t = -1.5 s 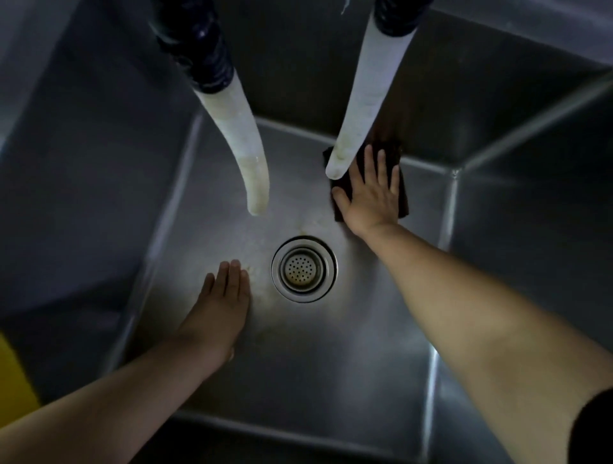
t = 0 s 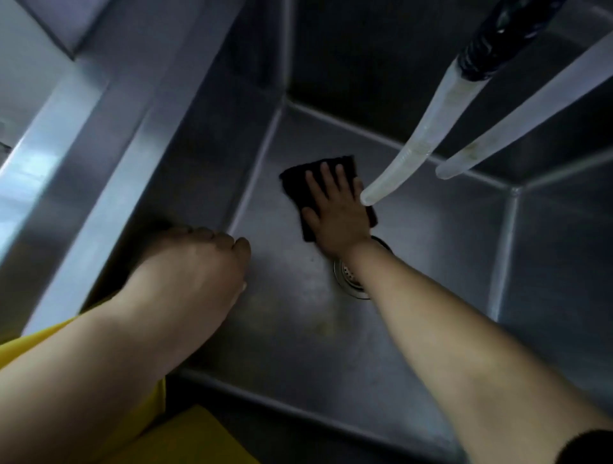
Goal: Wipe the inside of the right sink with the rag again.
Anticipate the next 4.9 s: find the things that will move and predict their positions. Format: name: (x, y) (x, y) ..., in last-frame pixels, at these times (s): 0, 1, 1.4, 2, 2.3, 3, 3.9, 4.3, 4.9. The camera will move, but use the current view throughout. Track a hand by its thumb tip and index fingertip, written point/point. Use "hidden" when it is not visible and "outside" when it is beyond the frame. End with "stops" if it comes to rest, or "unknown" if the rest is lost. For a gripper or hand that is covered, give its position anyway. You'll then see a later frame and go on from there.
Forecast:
dark brown rag: (328, 196) (317, 148) (289, 193) (321, 347) (285, 240) (331, 383) (363, 322) (430, 375) (284, 368)
left hand: (238, 286)/(233, 261) (226, 305)/(230, 274) unknown
right hand: (307, 209)/(311, 174) (287, 146)/(311, 118) (260, 211)/(265, 173) (315, 379)/(297, 337) (255, 258)/(260, 217) (334, 414)/(306, 385) (350, 352)/(341, 305) (399, 401)/(408, 347) (280, 401)/(258, 366)

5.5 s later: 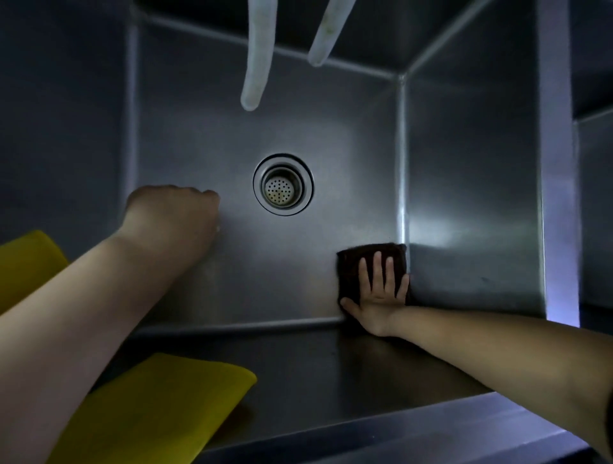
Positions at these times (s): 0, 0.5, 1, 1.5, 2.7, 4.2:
dark brown rag: (372, 282) (378, 206) (246, 149) (332, 210) (272, 79) (295, 200)
left hand: (222, 213)/(206, 205) (220, 218)/(210, 207) (213, 205)/(198, 196) (206, 204)/(194, 195) (205, 209)/(192, 196) (211, 211)/(197, 205)
right hand: (341, 298)/(365, 260) (346, 212)/(370, 182) (226, 168)/(219, 130) (322, 241)/(314, 200) (246, 99)/(254, 57) (312, 213)/(301, 193)

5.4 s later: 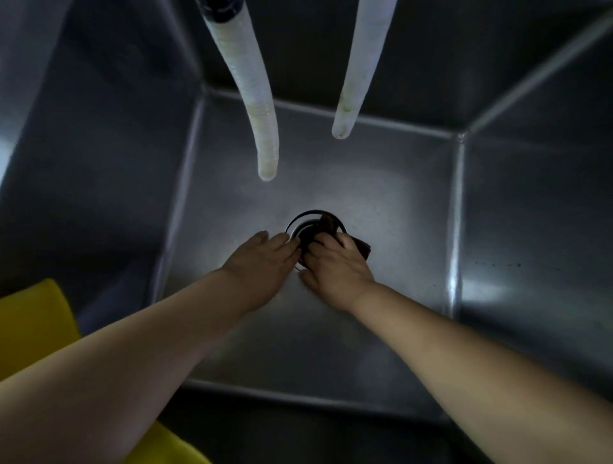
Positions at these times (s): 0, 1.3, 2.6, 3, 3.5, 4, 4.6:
dark brown rag: (330, 239) (331, 240) (394, 214) (375, 293) (246, 267) (357, 199) (248, 296)
left hand: (285, 268)/(305, 238) (277, 269)/(306, 238) (277, 276)/(284, 217) (272, 258)/(281, 216) (206, 260)/(203, 244) (181, 289)/(181, 254) (171, 270)/(183, 243)
right hand: (297, 266)/(300, 252) (313, 259)/(307, 256) (361, 228)/(372, 196) (340, 325)/(345, 286) (223, 308)/(207, 274) (327, 213)/(328, 179) (235, 335)/(216, 309)

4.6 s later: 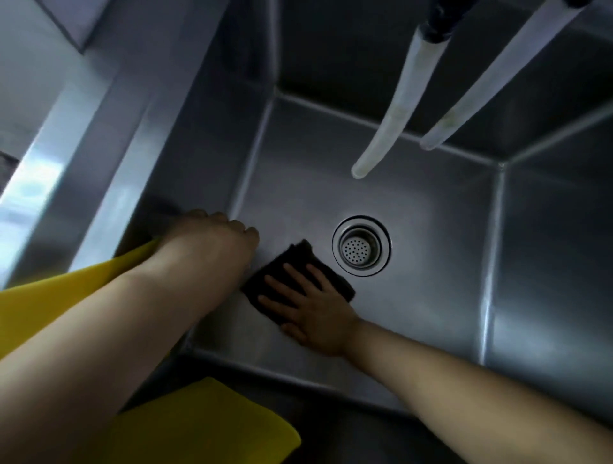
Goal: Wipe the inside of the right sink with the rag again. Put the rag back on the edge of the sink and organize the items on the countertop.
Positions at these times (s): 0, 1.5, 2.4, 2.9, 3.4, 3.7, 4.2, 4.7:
dark brown rag: (297, 287) (452, 300) (302, 294) (428, 341) outside outside hidden hidden
left hand: (252, 249)/(260, 227) (265, 256)/(261, 238) (256, 251)/(249, 237) (258, 262)/(290, 230) outside unknown
right hand: (283, 322)/(266, 296) (411, 307)/(432, 272) (294, 326)/(274, 301) (446, 339)/(419, 323) outside unknown

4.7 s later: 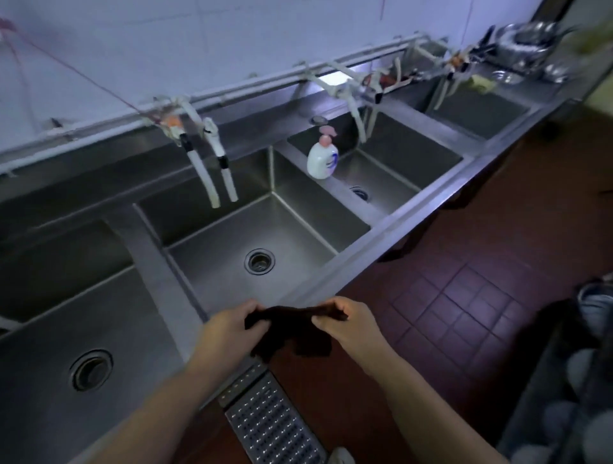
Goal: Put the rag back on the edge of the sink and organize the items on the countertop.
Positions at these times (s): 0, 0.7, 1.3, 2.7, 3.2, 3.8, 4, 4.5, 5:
dark brown rag: (293, 329) (456, 249) (536, 193) (544, 102) (529, 109) (524, 115) (524, 115) hidden hidden
left hand: (266, 323)/(268, 324) (455, 224)/(461, 225) (541, 159)/(545, 161) (551, 81)/(556, 79) (532, 89)/(537, 87) (517, 90)/(513, 92) (519, 89)/(513, 91) (537, 107)/(530, 112) (551, 162)/(542, 169)
right hand: (312, 320)/(313, 318) (491, 227)/(496, 221) (578, 168)/(579, 168) (572, 81)/(573, 77) (544, 83)/(549, 79) (523, 84)/(518, 88) (521, 87)/(515, 92) (525, 99)/(517, 104) (522, 143)/(521, 144)

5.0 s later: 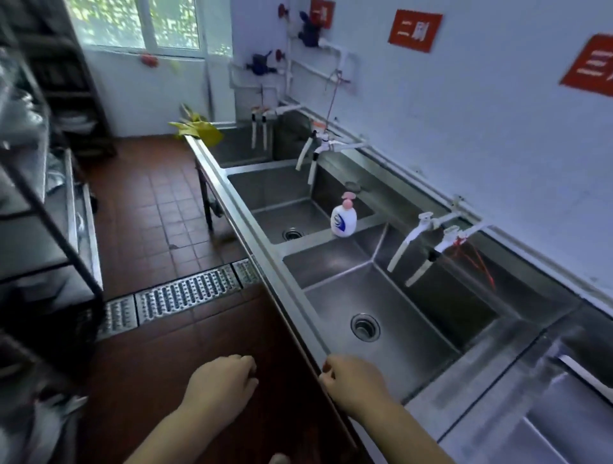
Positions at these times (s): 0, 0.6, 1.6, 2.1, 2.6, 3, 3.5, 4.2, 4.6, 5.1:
yellow rubber glove: (192, 130) (192, 130) (192, 130) (192, 130) (183, 131) (186, 142) (189, 131) (197, 139) (194, 136) (206, 124)
yellow rubber glove: (205, 131) (205, 131) (205, 131) (205, 131) (205, 131) (205, 131) (205, 131) (207, 130) (207, 129) (217, 115)
left hand: (261, 373)/(257, 363) (193, 261)/(192, 261) (150, 147)/(148, 149) (165, 124)/(165, 127) (170, 112)/(173, 113) (178, 119)/(181, 120) (183, 108)/(190, 108) (191, 115)/(197, 117) (194, 115)/(197, 115) (206, 101)/(207, 99)
right hand: (322, 371)/(328, 382) (247, 254)/(247, 258) (191, 152)/(192, 156) (201, 129)/(200, 131) (191, 123)/(190, 125) (189, 124)/(188, 125) (185, 109)/(188, 109) (207, 117)/(207, 118) stops

